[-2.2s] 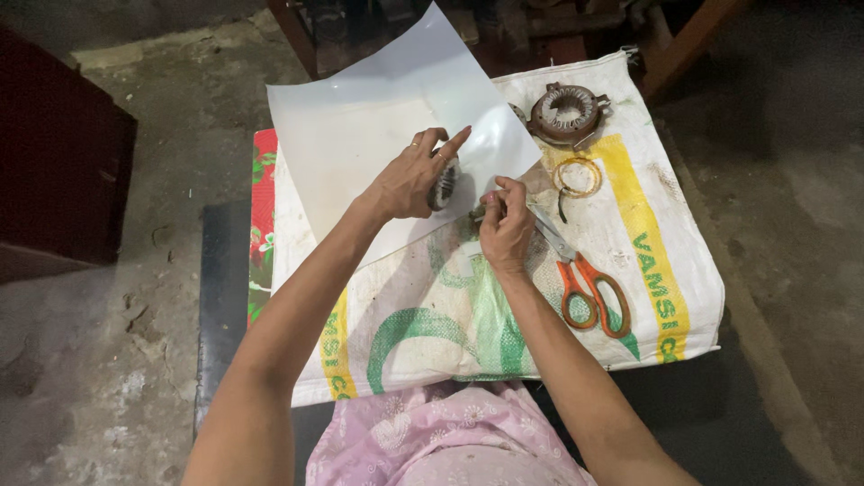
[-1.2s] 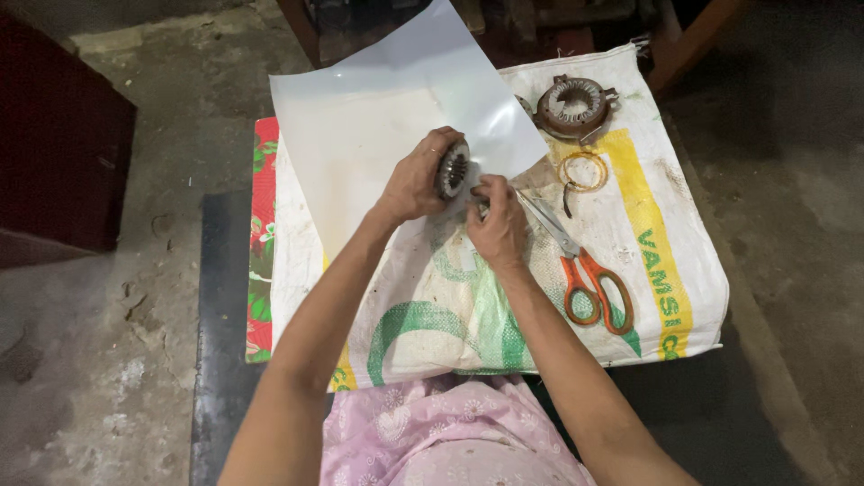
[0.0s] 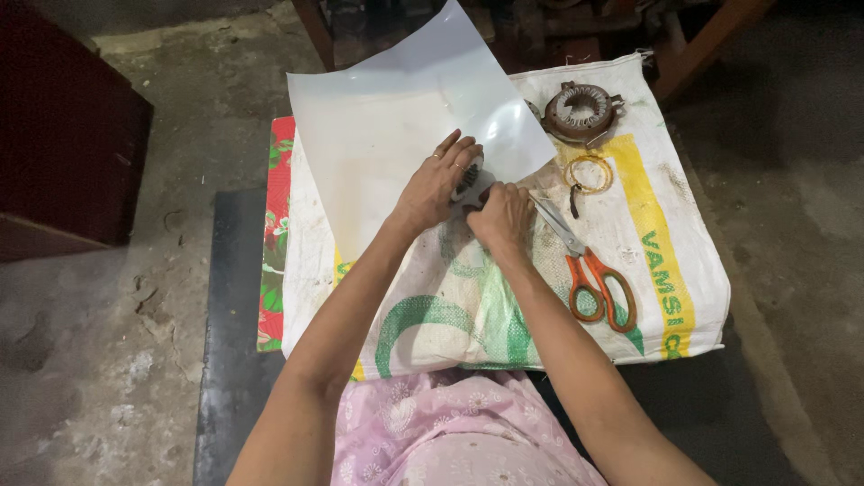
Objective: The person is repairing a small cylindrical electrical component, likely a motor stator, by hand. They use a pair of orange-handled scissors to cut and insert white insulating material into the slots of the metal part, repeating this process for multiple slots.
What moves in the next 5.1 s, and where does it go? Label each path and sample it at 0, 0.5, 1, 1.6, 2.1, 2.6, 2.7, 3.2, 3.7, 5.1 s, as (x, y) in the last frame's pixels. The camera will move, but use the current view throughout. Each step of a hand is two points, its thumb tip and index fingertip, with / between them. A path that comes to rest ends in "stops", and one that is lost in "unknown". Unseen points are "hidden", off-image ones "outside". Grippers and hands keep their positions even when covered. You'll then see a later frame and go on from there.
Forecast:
small white insulation piece: hidden hidden (493, 188) (487, 205) (483, 208) (487, 208) (483, 206) (478, 213) (481, 215) (478, 179)
left hand: (452, 197)/(479, 147) (447, 204)/(476, 139) (449, 215)/(466, 139) (477, 207)/(477, 202) (471, 204)/(476, 204) (479, 204)/(481, 200) (480, 206)/(481, 201) (470, 203)/(470, 208) (476, 209)/(477, 213) (418, 156)/(441, 181)
right hand: (479, 216)/(494, 198) (489, 207)/(494, 204) (500, 193)/(498, 183) (495, 202)/(491, 195) (481, 218)/(485, 195) (496, 213)/(487, 200) (493, 209)/(489, 199) (475, 227)/(479, 207) (481, 218)/(482, 210) (496, 190)/(487, 183)

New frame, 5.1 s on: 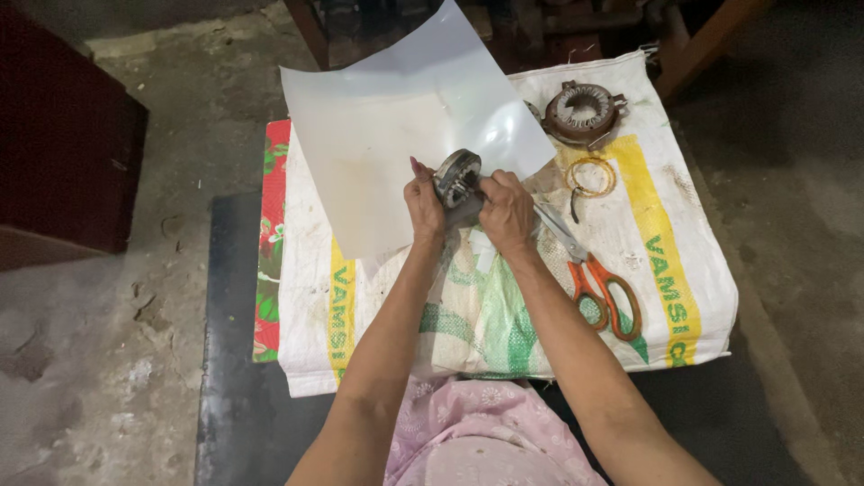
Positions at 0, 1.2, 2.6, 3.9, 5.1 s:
right hand: (493, 197)/(484, 190) (493, 196)/(484, 190) (493, 197)/(488, 196) (482, 214)/(480, 204) (487, 205)/(478, 195)

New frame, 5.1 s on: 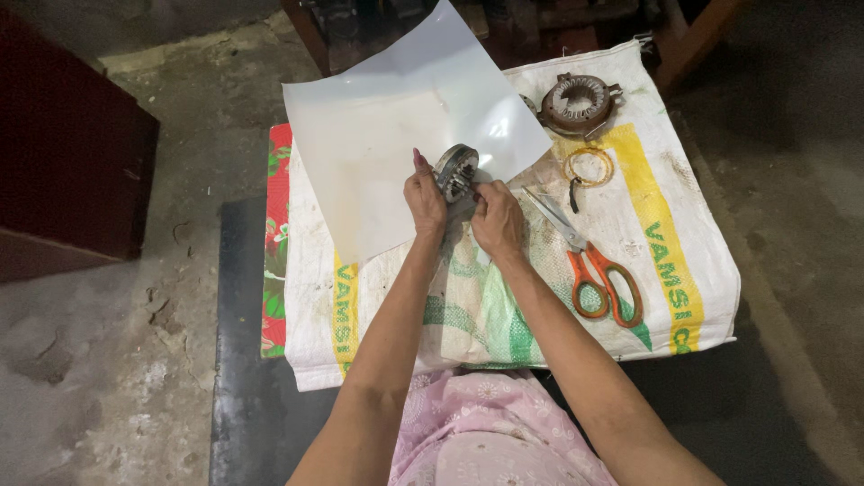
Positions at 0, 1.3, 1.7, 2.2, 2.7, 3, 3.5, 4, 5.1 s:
left hand: (415, 156)/(432, 189) (415, 158)/(441, 178) (417, 157)/(445, 171) (418, 160)/(440, 189) (417, 162)/(444, 184) (416, 162)/(442, 180) (424, 161)/(446, 181) (427, 158)/(444, 186) (468, 166)/(454, 181)
right hand: (483, 200)/(475, 191) (482, 197)/(479, 189) (483, 195)/(479, 187) (498, 191)/(485, 181) (469, 240)/(478, 225) (482, 219)/(488, 216) (486, 186)/(487, 184) (486, 194)/(487, 184) (489, 198)/(481, 181)

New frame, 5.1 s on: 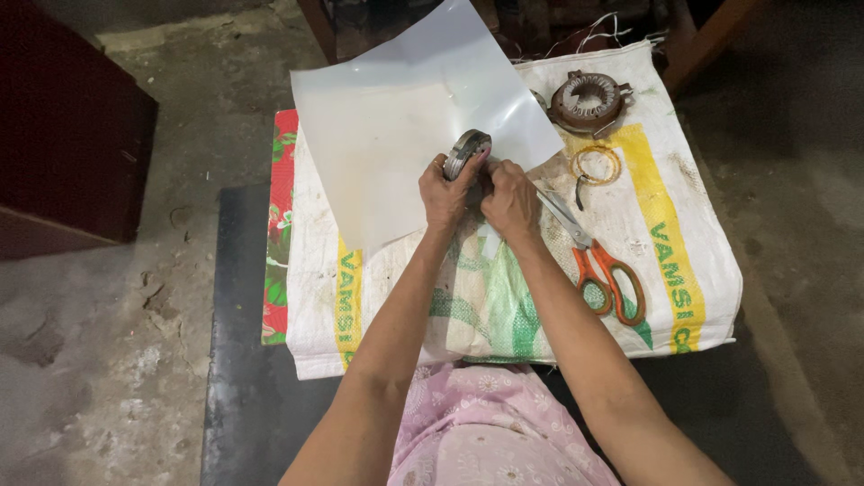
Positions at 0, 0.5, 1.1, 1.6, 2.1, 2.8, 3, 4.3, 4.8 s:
orange-handled scissors: (590, 248) (590, 248) (590, 248) (590, 248) (574, 243) (570, 249) (556, 264) (530, 242) (530, 240)
small white insulation piece: hidden hidden (490, 170) (500, 196) (497, 201) (496, 201) (497, 199) (511, 199) (512, 199)
left hand: (478, 157)/(463, 171) (479, 158)/(463, 172) (477, 157)/(461, 170) (492, 192)/(477, 184) (493, 194)/(490, 208) (490, 195)/(488, 205) (490, 192)/(489, 202) (504, 196)/(509, 198) (506, 198)/(511, 198)
right hand: (497, 190)/(489, 173) (491, 182)/(490, 176) (506, 187)/(504, 183) (516, 193)/(507, 187) (569, 258)/(580, 237) (580, 291)/(594, 263) (568, 298)/(575, 267) (535, 289)/(541, 261) (534, 282)/(541, 259)

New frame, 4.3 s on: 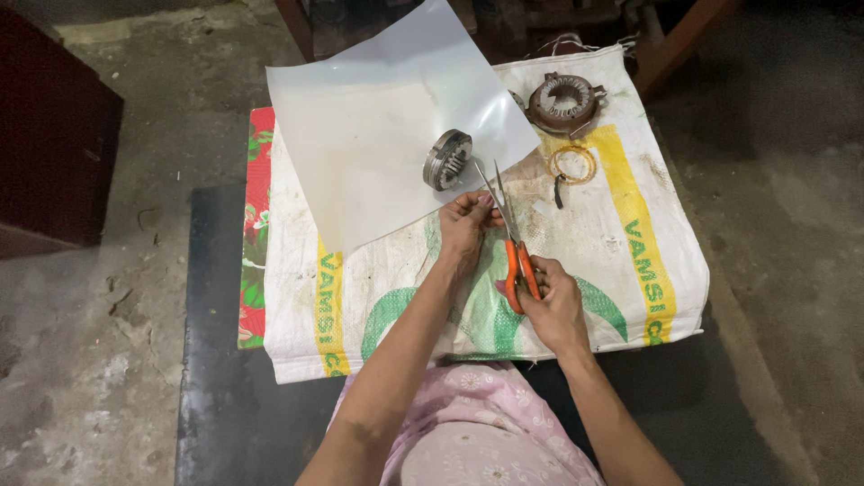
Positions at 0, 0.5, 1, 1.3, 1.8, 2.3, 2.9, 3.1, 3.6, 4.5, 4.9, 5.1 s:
small white insulation piece: (494, 198) (496, 199) (495, 199) (495, 198) (489, 202) (449, 210) (465, 215) (468, 216) (461, 204) hidden hidden hidden
left hand: (488, 196)/(492, 197) (489, 197)/(495, 197) (490, 196)/(494, 197) (490, 196)/(494, 198) (483, 199)/(487, 200) (439, 207)/(443, 204) (455, 208)/(457, 206) (457, 208)/(459, 208) (455, 206)/(457, 204) (411, 148)/(428, 178) (419, 149)/(435, 168) (414, 149)/(429, 179)
right hand: (519, 287)/(525, 259) (518, 281)/(524, 257) (516, 283)/(521, 261) (517, 282)/(519, 262) (522, 260)/(539, 246) (544, 208)/(564, 194) (536, 211)/(545, 206) (490, 226)/(496, 200) (472, 211)/(469, 201) (485, 177)/(475, 170) stops

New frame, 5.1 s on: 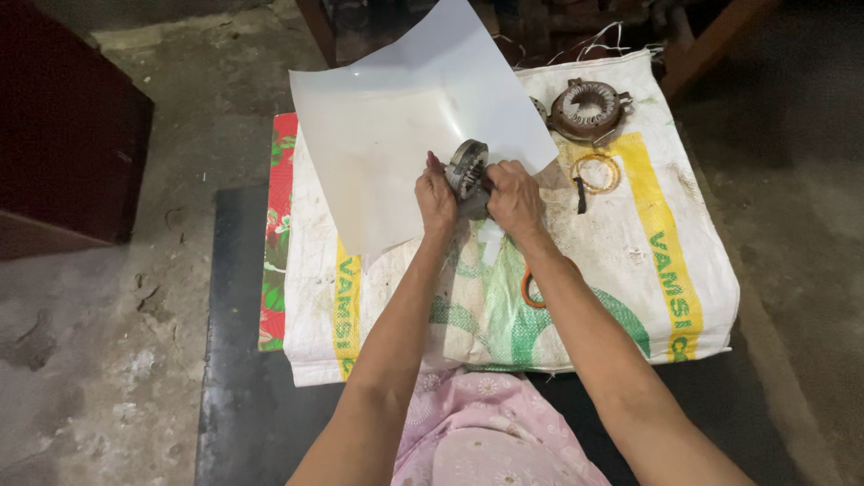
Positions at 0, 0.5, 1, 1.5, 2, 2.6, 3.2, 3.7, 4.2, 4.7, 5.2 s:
right hand: (499, 186)/(490, 179) (501, 185)/(492, 183) (495, 184)/(490, 184) (497, 185)/(493, 185) (497, 190)/(493, 184) (496, 194)/(491, 190) (495, 192)/(490, 189) (493, 194)/(490, 182) (497, 190)/(492, 183) (494, 193)/(492, 185) (487, 219)/(487, 194)

